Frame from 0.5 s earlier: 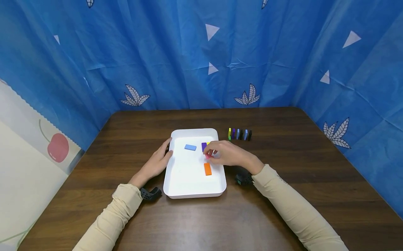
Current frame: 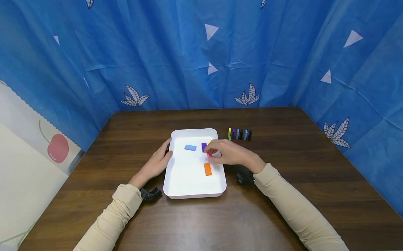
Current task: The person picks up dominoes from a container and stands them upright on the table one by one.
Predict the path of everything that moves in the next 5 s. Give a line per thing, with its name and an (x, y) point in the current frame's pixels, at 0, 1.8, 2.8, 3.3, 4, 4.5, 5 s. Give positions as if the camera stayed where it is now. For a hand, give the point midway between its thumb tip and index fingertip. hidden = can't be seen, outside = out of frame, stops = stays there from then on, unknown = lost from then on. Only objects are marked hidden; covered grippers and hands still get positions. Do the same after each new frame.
pink domino: (209, 155) (221, 146) (230, 143) (234, 142) stops
right hand: (207, 158) (220, 147) (230, 143) (235, 141) stops

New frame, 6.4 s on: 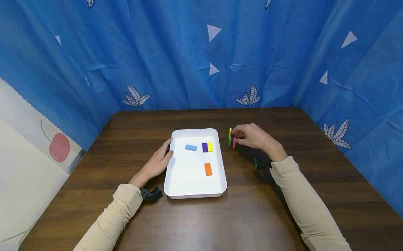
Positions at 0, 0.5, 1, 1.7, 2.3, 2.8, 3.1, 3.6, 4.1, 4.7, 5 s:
right hand: (235, 139) (231, 137) (228, 139) (219, 147) (211, 158) (206, 165) (205, 168) stops

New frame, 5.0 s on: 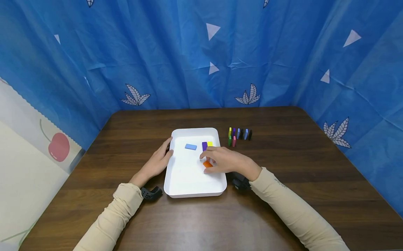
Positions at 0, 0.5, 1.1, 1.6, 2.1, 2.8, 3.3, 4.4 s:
orange domino: (208, 165) (207, 165) (208, 165) (208, 164) (208, 160) (209, 158) (211, 157) (216, 154)
right hand: (202, 168) (204, 168) (204, 168) (204, 168) (206, 165) (209, 163) (210, 161) (215, 157)

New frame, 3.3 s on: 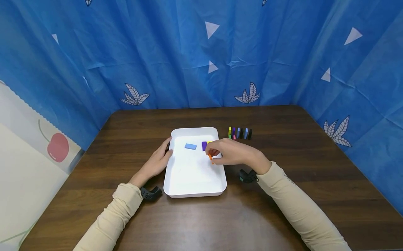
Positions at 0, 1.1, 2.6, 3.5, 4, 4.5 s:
orange domino: (210, 157) (215, 154) (227, 143) (234, 140) (238, 138) (241, 136)
right hand: (209, 161) (215, 156) (228, 143) (235, 139) (239, 137) (241, 136)

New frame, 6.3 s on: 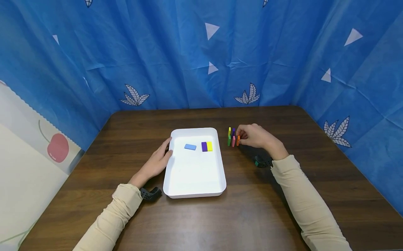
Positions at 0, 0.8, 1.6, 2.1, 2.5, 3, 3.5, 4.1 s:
right hand: (239, 141) (239, 141) (239, 140) (238, 136) (234, 135) (229, 135) (223, 137) (215, 142)

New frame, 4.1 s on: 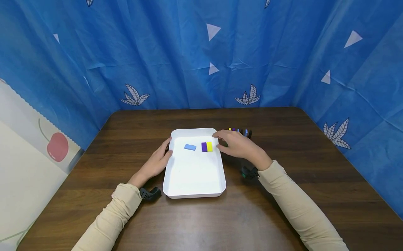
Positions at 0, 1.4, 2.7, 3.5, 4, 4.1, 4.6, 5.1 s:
right hand: (215, 143) (205, 146) (198, 148) (196, 148) (198, 147) (198, 147) (199, 146) (201, 145)

